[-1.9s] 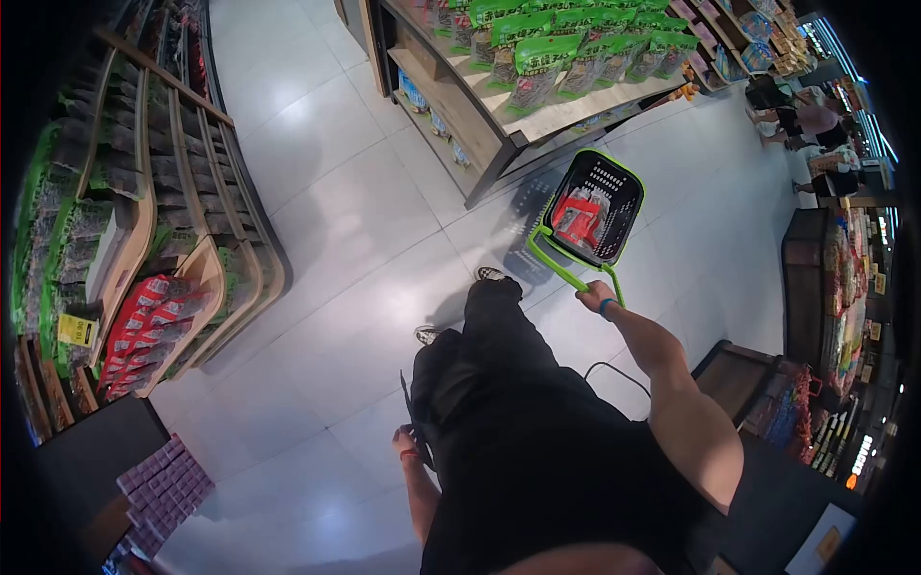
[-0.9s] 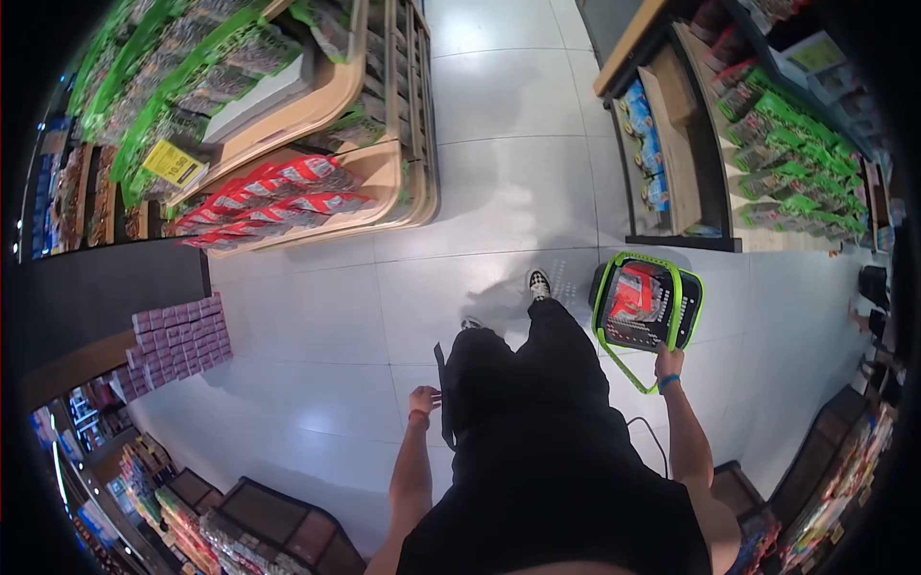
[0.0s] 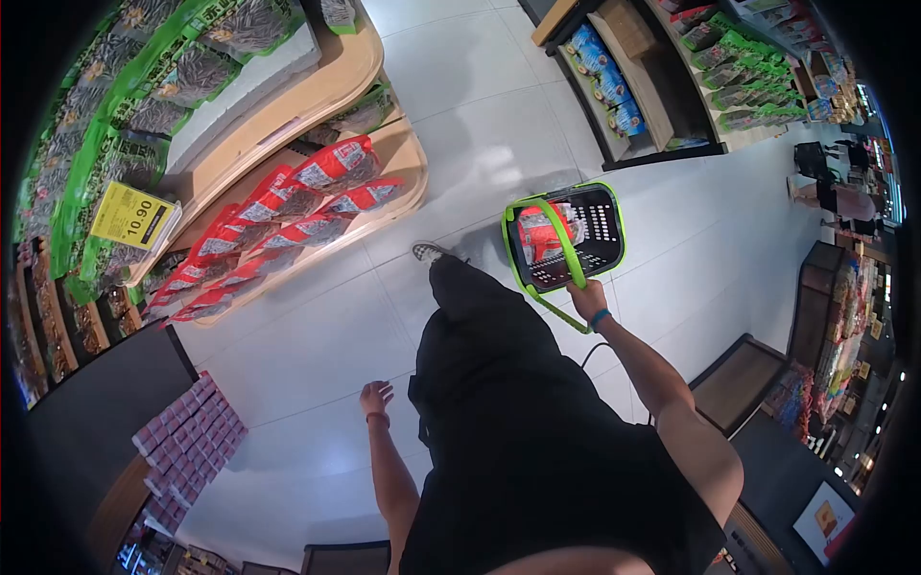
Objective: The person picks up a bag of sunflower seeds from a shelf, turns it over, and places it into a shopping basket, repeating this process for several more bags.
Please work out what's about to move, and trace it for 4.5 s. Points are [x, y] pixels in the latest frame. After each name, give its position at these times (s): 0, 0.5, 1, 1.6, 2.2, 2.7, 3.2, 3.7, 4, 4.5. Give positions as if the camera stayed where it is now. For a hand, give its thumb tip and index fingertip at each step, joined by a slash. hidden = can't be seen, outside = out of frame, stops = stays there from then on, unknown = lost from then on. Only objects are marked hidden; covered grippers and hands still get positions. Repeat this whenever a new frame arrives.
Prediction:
black shopping basket with green rim: [564, 237] [481, 250] [450, 271] [485, 261] [482, 266] [502, 259] stops
red bag of sunflower seeds: [544, 233] [454, 247] [424, 265] [468, 248] [468, 253] [470, 260] [491, 278] [385, 339] [287, 376] [242, 369]
left hand: [374, 383]/[380, 382] [325, 376]/[332, 375] [293, 380]/[298, 381] [353, 349]/[350, 347] [374, 356]/[366, 349] [368, 355]/[359, 345] [365, 348]/[361, 340] [281, 365]/[334, 347] [263, 430]/[266, 391] [300, 500]/[266, 490]
right hand: [568, 283]/[569, 289] [482, 314]/[488, 323] [453, 344]/[460, 356] [551, 261]/[568, 263] [537, 250]/[554, 247] [452, 256]/[452, 270] [484, 296]/[488, 293] [401, 390]/[406, 366] [321, 439]/[336, 399] [344, 427]/[306, 365]

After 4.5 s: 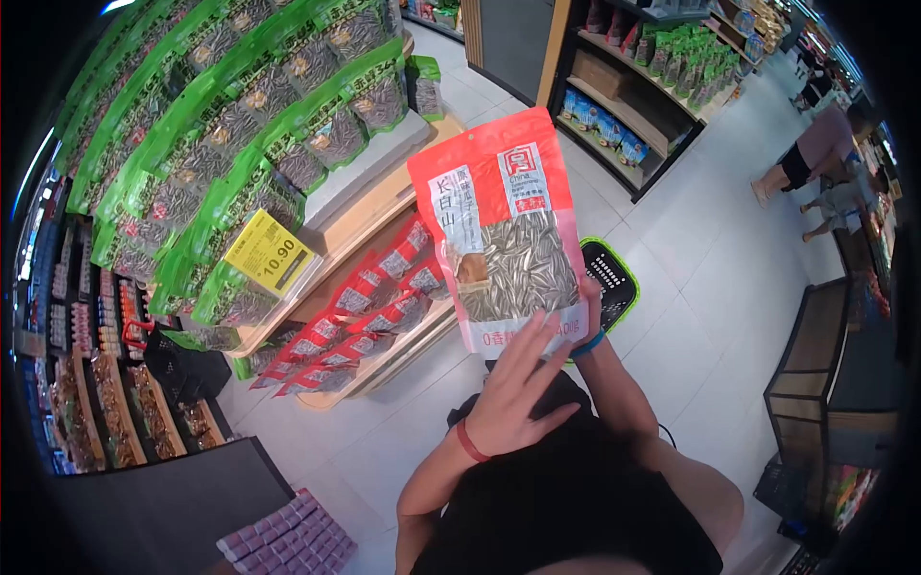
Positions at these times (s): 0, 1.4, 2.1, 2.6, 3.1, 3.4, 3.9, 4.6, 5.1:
red bag of sunflower seeds: [501, 234] [418, 173] [299, 282] [319, 289] [332, 347] [332, 337] [322, 165] [406, 114] [407, 112]
left hand: [554, 386]/[541, 326] [445, 276]/[409, 228] [359, 339]/[307, 286] [342, 357]/[333, 319] [352, 388]/[340, 343] [355, 374]/[340, 335] [348, 211]/[340, 201] [415, 153]/[408, 149] [418, 150]/[408, 143]
right hand: [578, 283]/[528, 266] [482, 204]/[456, 204] [354, 286]/[347, 252] [359, 275]/[353, 250] [389, 350]/[372, 324] [388, 325]/[377, 299] [402, 296]/[396, 298] [504, 229]/[499, 235] [516, 217]/[511, 222]

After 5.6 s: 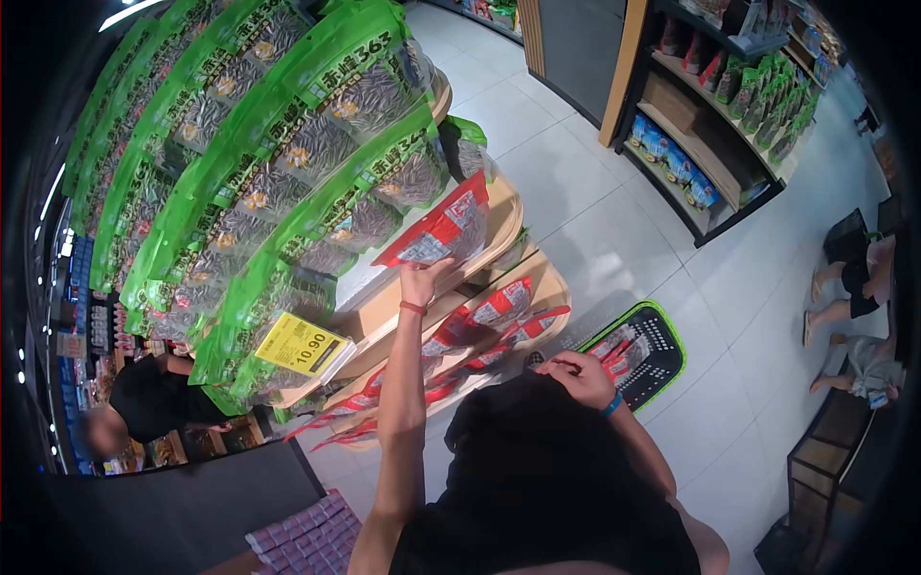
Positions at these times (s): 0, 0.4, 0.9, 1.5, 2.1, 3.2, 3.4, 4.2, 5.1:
red bag of sunflower seeds: [443, 231] [448, 223] [447, 220] [462, 219] [470, 211] stops
left hand: [451, 260]/[442, 252] [457, 252]/[448, 240] [456, 254]/[447, 246] [465, 250]/[457, 240] [464, 247]/[452, 241] [428, 321]/[418, 314] [436, 380]/[435, 374] [367, 437]/[370, 432] [342, 440]/[347, 436]
right hand: [551, 368]/[546, 370] [544, 365]/[539, 367] [494, 263]/[489, 248] [498, 245]/[497, 242] [515, 251]/[513, 247] [530, 327]/[526, 328] [495, 341]/[494, 344] [332, 335]/[331, 312] [334, 339]/[334, 337]

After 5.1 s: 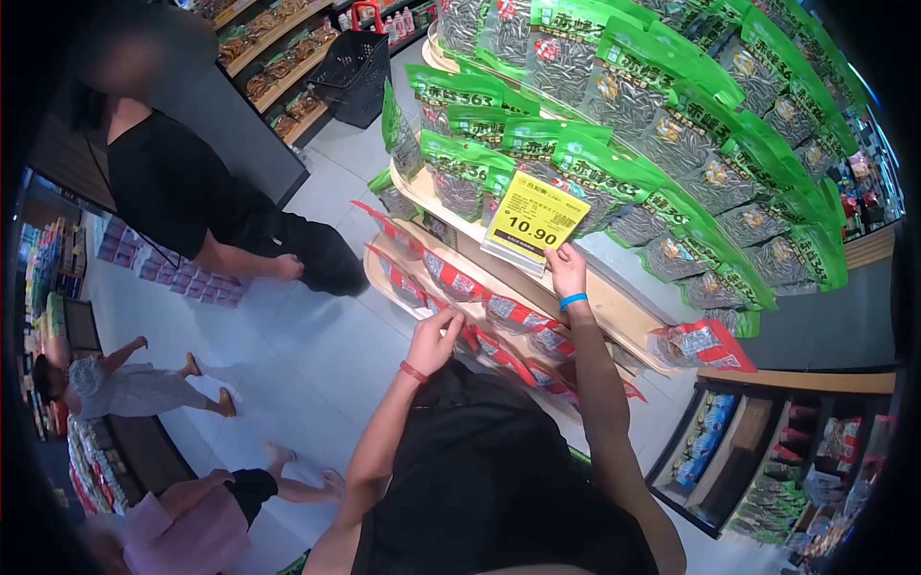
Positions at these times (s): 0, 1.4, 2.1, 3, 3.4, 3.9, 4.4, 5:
yellow 10.90 price sign: [535, 221] [611, 323] [661, 262] [641, 245] stops
left hand: [460, 319]/[460, 318] [511, 220]/[512, 214] [494, 222]/[485, 210] [481, 302]/[480, 295] [477, 308]/[478, 301] [468, 310]/[470, 303] [474, 314]/[475, 307] [481, 313]/[482, 308]
right hand: [546, 250]/[545, 247] [600, 356]/[600, 352] [653, 290]/[654, 283] [642, 267]/[643, 264] stops

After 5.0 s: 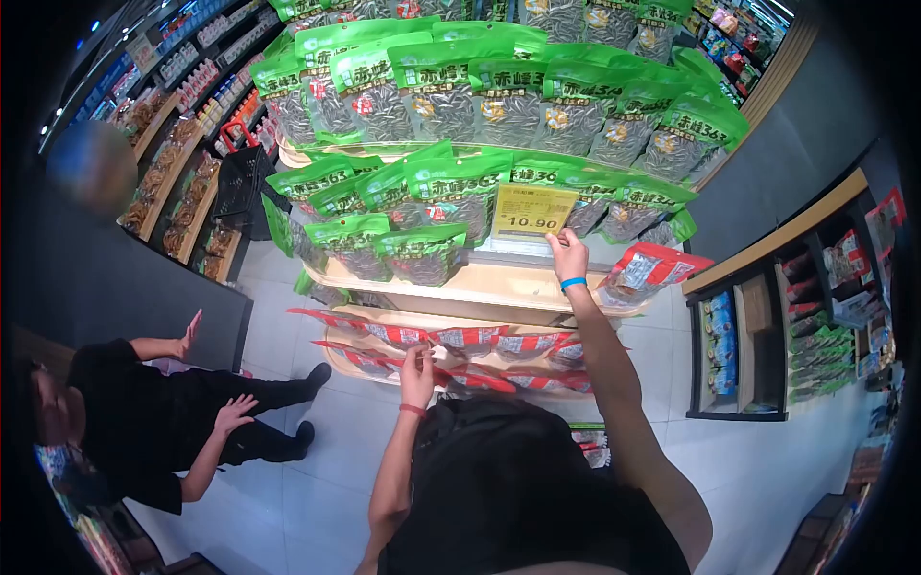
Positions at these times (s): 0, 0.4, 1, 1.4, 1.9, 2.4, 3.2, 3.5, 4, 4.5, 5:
red bag of sunflower seeds: [646, 275] [646, 275] [646, 275] [646, 275] [646, 275] [646, 275] [651, 267] [650, 269] [673, 274] [647, 369] [609, 382]
left hand: [427, 353]/[427, 348] [435, 355]/[434, 349] [458, 369]/[457, 364] [470, 380]/[473, 375] [523, 357]/[525, 354] [629, 288]/[621, 267] [633, 269]/[628, 262] [630, 271]/[625, 268] [650, 280]/[647, 278] [622, 368]/[618, 366] [572, 432]/[573, 408]
right hand: [549, 236]/[556, 236] [549, 240]/[557, 241] [546, 243]/[559, 241] [556, 264]/[567, 250] [589, 339]/[587, 340] [614, 391]/[608, 393] [614, 408]/[610, 408] [601, 413]/[598, 416] [628, 415]/[623, 415] [642, 433]/[646, 403] [608, 449]/[608, 427]

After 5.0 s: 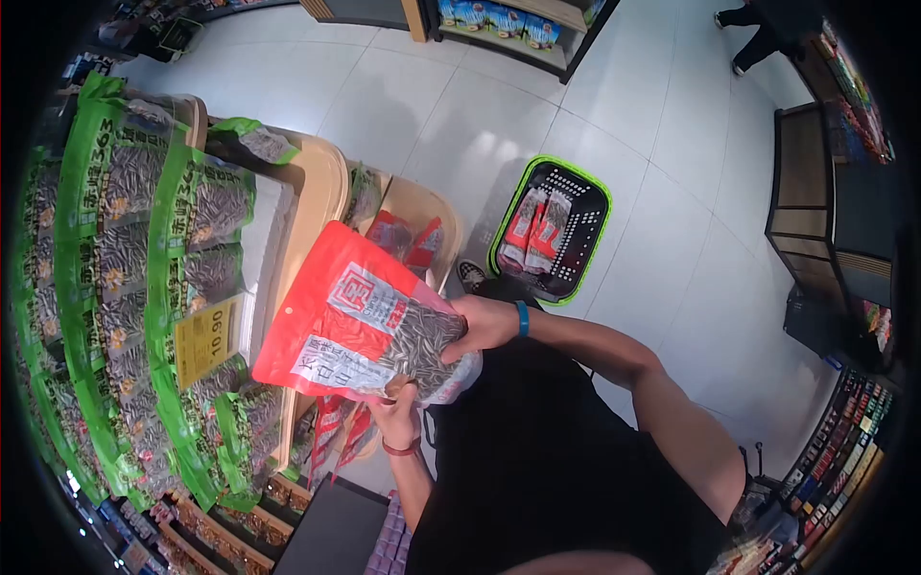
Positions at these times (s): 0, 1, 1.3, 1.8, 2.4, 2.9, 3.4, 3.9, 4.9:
red bag of sunflower seeds: [367, 325] [487, 446] [445, 435] [488, 390] [542, 329] [544, 319] [551, 331] [585, 287] [529, 310]
left hand: [413, 387]/[390, 370] [490, 486]/[473, 470] [479, 471]/[469, 461] [505, 432]/[494, 421] [538, 373]/[525, 357] [544, 373]/[528, 348] [524, 360]/[527, 353] [504, 367]/[501, 367] [528, 342]/[517, 323]
right hand: [448, 364]/[429, 336] [513, 459]/[488, 436] [506, 458]/[493, 433] [539, 418]/[524, 391] [576, 356]/[565, 342] [570, 340]/[560, 331] [572, 343]/[568, 343] [595, 294]/[589, 296] [575, 317]/[557, 295]

